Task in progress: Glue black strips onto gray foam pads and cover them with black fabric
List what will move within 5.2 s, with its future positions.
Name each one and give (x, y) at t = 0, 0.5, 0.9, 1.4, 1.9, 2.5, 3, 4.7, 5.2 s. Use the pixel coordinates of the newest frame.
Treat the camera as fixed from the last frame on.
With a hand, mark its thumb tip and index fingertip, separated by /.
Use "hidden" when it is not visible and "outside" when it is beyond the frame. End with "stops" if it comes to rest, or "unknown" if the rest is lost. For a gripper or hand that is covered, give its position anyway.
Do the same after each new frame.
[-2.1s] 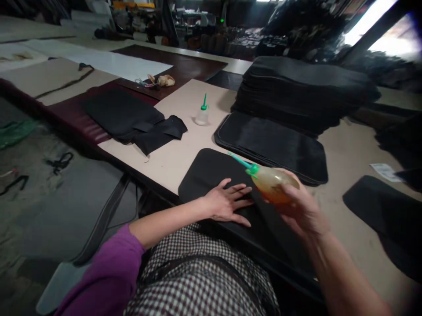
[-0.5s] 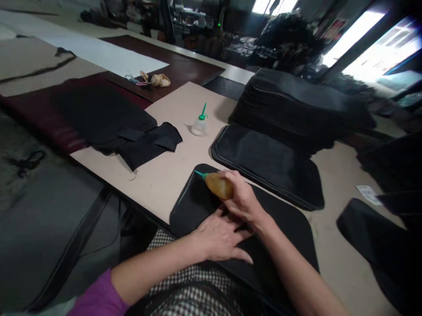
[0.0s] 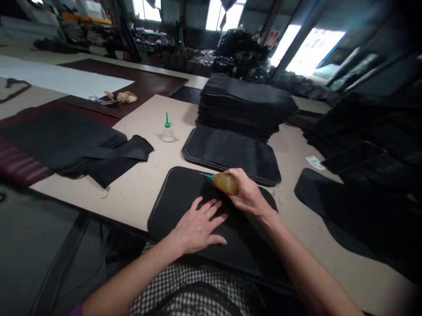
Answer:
amber glue bottle with green nozzle: (226, 183) (278, 205) (285, 208) (316, 248) (326, 294) (247, 253) (196, 229) hidden hidden
gray foam pad: (33, 255) (33, 255) (33, 255) (33, 255) (33, 255) (33, 255) (33, 255) outside outside
left hand: (227, 243)/(229, 215) (224, 240)/(230, 218) (222, 238)/(230, 218) (221, 238)/(228, 218) (222, 239)/(229, 217) (218, 218)/(223, 200) (127, 184)/(159, 178) (51, 261)/(46, 256) (17, 262)/(14, 261)
right hand: (229, 191)/(225, 175) (301, 221)/(305, 202) (319, 232)/(326, 213) (370, 292)/(373, 261) outside (271, 286)/(278, 259) (196, 251)/(205, 227) unknown

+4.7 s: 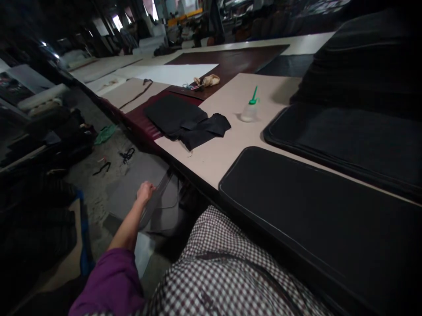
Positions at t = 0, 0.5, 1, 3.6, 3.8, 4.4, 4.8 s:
gray foam pad: (134, 186) (141, 189) (112, 163) (293, 238) (351, 290) (335, 247) (318, 243)
left hand: (157, 187)/(154, 184) (146, 180)/(145, 179) (110, 161)/(111, 165) unknown

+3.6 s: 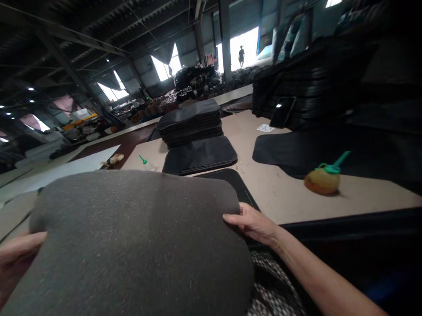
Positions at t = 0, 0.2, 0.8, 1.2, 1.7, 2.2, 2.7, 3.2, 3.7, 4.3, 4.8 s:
gray foam pad: (138, 241) (186, 240) (200, 221) (202, 220) (196, 192) (194, 194) (195, 202) (195, 202) (195, 202) stops
right hand: (229, 217)/(217, 211) (239, 199)/(234, 195) (244, 196)/(245, 191) (244, 207)/(243, 203) (236, 185)/(236, 179) (230, 192)/(231, 181) (234, 203)/(234, 190) (234, 203)/(234, 190) (234, 204)/(234, 190) (236, 206)/(231, 192) (239, 212)/(228, 208)

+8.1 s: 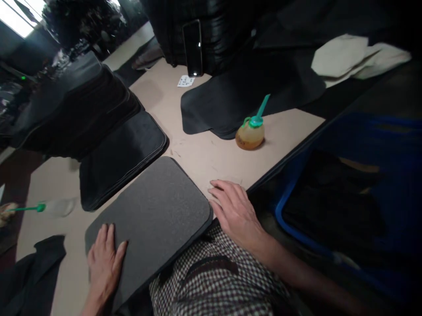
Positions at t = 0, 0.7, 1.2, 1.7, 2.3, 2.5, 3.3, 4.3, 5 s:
gray foam pad: (150, 224) (147, 233) (146, 226) (148, 222) (149, 224) (145, 228) (150, 225) (149, 229) (151, 219)
left hand: (120, 243)/(112, 225) (122, 243)/(113, 225) (121, 244)/(114, 226) (122, 246)/(113, 227) (120, 248)/(112, 230) (120, 247)/(112, 229) (119, 251)/(108, 231) (145, 225)/(148, 196) (116, 252)/(109, 231)
right hand: (214, 201)/(208, 192) (139, 207)/(140, 194) (181, 178)/(185, 173) (188, 191)/(184, 182) (190, 192)/(184, 181) (174, 204)/(169, 188) (165, 212)/(161, 194) (152, 270)/(136, 252) (158, 262)/(141, 257)

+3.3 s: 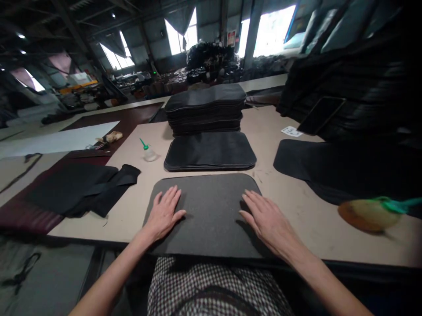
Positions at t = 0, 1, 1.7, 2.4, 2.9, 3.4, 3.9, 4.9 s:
amber glue bottle with green nozzle: (369, 214) (369, 214) (369, 214) (321, 204) (285, 196) (176, 209) (170, 207) (176, 177)
left hand: (184, 211)/(182, 191) (216, 210)/(226, 192) (177, 210)/(177, 192) (176, 205)/(178, 190) (198, 222)/(195, 200) (196, 224)/(195, 206) (193, 223)/(193, 204) (193, 223)/(191, 201)
right hand: (242, 214)/(241, 198) (216, 246)/(203, 222) (215, 245)/(203, 229) unknown

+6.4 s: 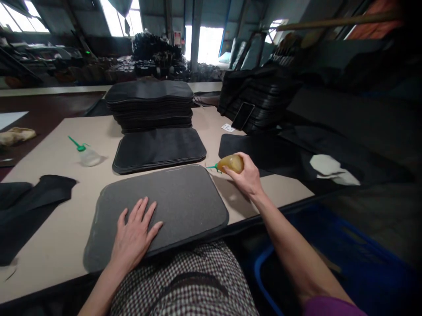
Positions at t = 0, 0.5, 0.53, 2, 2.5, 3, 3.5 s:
amber glue bottle with green nozzle: (231, 164) (243, 181) (245, 182) (115, 246) (163, 232) (237, 215) (266, 205)
left hand: (158, 223)/(155, 204) (158, 223)/(155, 204) (158, 223)/(155, 204) (106, 240)/(111, 228) (107, 239)/(111, 228) (104, 239)/(108, 227) (102, 240)/(106, 227)
right hand: (225, 168)/(233, 157) (237, 183)/(246, 172) (240, 184)/(249, 173) (111, 260)/(115, 231) (160, 244)/(159, 218) (236, 224)/(234, 201) (265, 209)/(267, 194)

